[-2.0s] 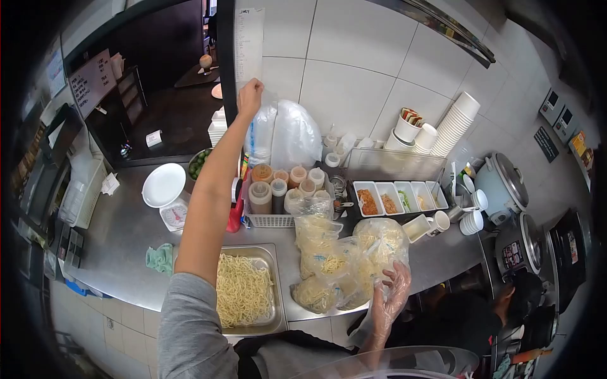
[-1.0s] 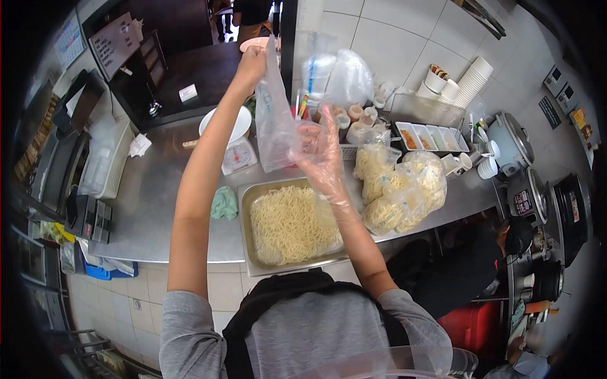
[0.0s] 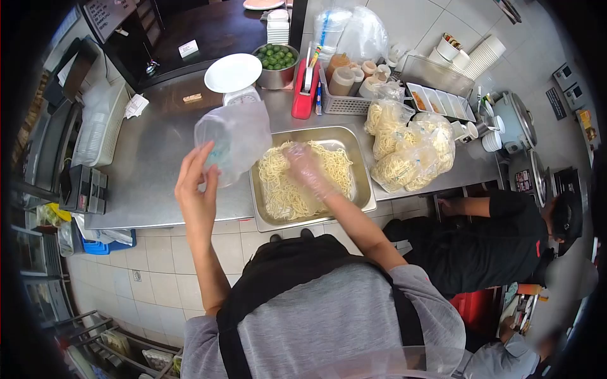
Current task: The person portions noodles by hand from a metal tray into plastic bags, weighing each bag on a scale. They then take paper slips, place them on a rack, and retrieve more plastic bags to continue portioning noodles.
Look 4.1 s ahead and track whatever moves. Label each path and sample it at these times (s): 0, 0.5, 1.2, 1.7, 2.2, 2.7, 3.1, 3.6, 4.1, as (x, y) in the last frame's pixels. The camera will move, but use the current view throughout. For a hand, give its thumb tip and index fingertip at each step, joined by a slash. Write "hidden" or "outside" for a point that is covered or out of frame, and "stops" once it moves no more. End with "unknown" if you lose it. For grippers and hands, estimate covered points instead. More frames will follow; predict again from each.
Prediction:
clear plastic bag: (235, 137) (218, 182) (225, 173) (226, 181) (226, 171) (224, 164) (245, 145) (266, 155) (240, 143)
bunch of yellow noodles: (302, 178) (303, 171) (298, 182) (323, 157) (343, 121) (371, 90) (343, 144) (283, 190) (340, 127)
left hand: (212, 168)/(211, 145) (210, 204)/(211, 179) (197, 200)/(200, 179) (193, 204)/(188, 170) (193, 198)/(189, 162) (192, 192)/(187, 156) (233, 187)/(212, 163) (257, 185)/(235, 162) (229, 185)/(210, 162)
right hand: (287, 172)/(287, 148) (313, 148)/(305, 126) (325, 182)/(315, 157) (346, 154)/(344, 120) (364, 123)/(366, 82) (405, 98)/(414, 51) (357, 137)/(353, 109) (290, 178)/(294, 157) (358, 126)/(359, 89)

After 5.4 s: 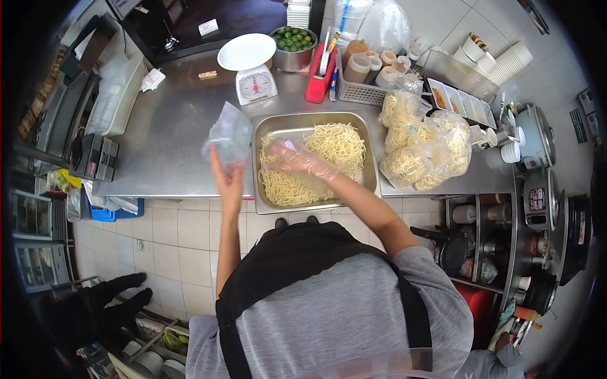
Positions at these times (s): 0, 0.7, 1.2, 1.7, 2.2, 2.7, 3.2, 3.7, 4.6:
clear plastic bag: (229, 137) (230, 122) (226, 146) (260, 127) (286, 138) (260, 127) (272, 123) (285, 131) (287, 133)
bunch of yellow noodles: (313, 163) (311, 163) (310, 140) (319, 165) (326, 171) (326, 171) (326, 171) (341, 144) (342, 163)
left hand: (239, 168)/(216, 148) (232, 149)/(208, 126) (221, 168)/(211, 126) (290, 154)/(294, 111) (286, 147)/(275, 96) (260, 138)/(251, 89) (268, 136)/(256, 87) (282, 146)/(273, 96) (284, 144)/(272, 95)
right hand: (270, 172)/(268, 150) (284, 174)/(276, 151) (315, 96)/(304, 79) (301, 118)/(294, 117) (287, 126)/(287, 109) (312, 195)/(308, 163) (305, 198)/(292, 186) (340, 121)/(331, 101) (342, 145)/(326, 118)

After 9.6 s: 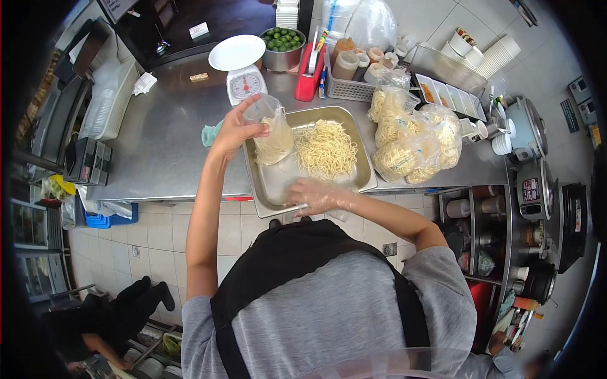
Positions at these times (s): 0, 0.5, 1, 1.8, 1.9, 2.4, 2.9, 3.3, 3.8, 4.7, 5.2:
clear plastic bag: (269, 131) (278, 133) (278, 138) (280, 136) (279, 136) (280, 127) (246, 53) (246, 34) (254, 47) (304, 120) (293, 136)
left hand: (265, 127)/(259, 99) (282, 145)/(277, 105) (280, 141)/(267, 108) (273, 143)/(274, 114) (275, 142)/(273, 109) (271, 130)/(269, 92) (225, 11)/outside (247, 32)/(244, 12) (261, 47)/(257, 29) (285, 112)/(289, 75) (286, 137)/(283, 104)
right hand: (295, 219)/(282, 199) (312, 147)/(300, 149) (279, 107)/(276, 106) (305, 96)/(307, 92) (302, 82)/(303, 78) (308, 68)/(309, 28) (359, 107)/(364, 78) (375, 137)/(383, 109) (383, 149)/(386, 127) (302, 112)/(301, 103) (312, 96)/(310, 87)

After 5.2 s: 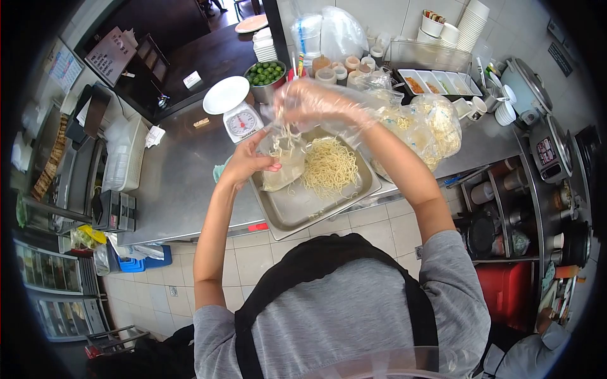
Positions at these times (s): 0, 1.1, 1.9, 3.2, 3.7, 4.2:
clear plastic bag: (283, 159) (281, 172) (252, 132) (227, 90) (229, 84) (282, 112)
left hand: (274, 162)/(269, 133) (271, 180)/(271, 149) (224, 117)/(230, 91) (248, 83)/(244, 73) (207, 59)/(208, 49) (269, 81)/(274, 63)
right hand: (280, 122)/(280, 114) (276, 167)/(276, 163) (313, 121)/(302, 105) (332, 179)/(330, 155) (345, 157)/(343, 147) (359, 156)/(358, 150)

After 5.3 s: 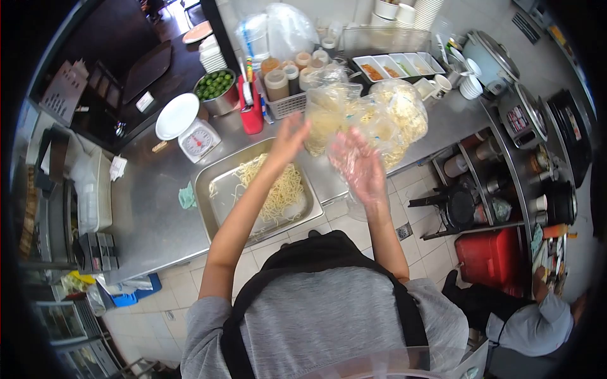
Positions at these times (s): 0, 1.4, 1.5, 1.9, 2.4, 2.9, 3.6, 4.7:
clear plastic bag: hidden hidden hidden (253, 22) (202, 32) (190, 174) (158, 222) (230, 175)
bunch of yellow noodles: (277, 187) (277, 187) (277, 187) (277, 187) (277, 187) (277, 187) (246, 189) (245, 195)
left hand: (314, 130)/(309, 121) (206, 115)/(199, 98) (231, 68)/(227, 53) (244, 1)/outside (176, 59)/(169, 40) (180, 199)/(166, 186) (156, 252)/(136, 236) (237, 203)/(223, 166)
right hand: (375, 150)/(346, 131) (259, 156)/(253, 137) (262, 167)/(255, 150) (275, 173)/(263, 156) (268, 135)/(281, 93) (186, 185)/(184, 152) (255, 213)/(252, 168) (234, 185)/(234, 176)

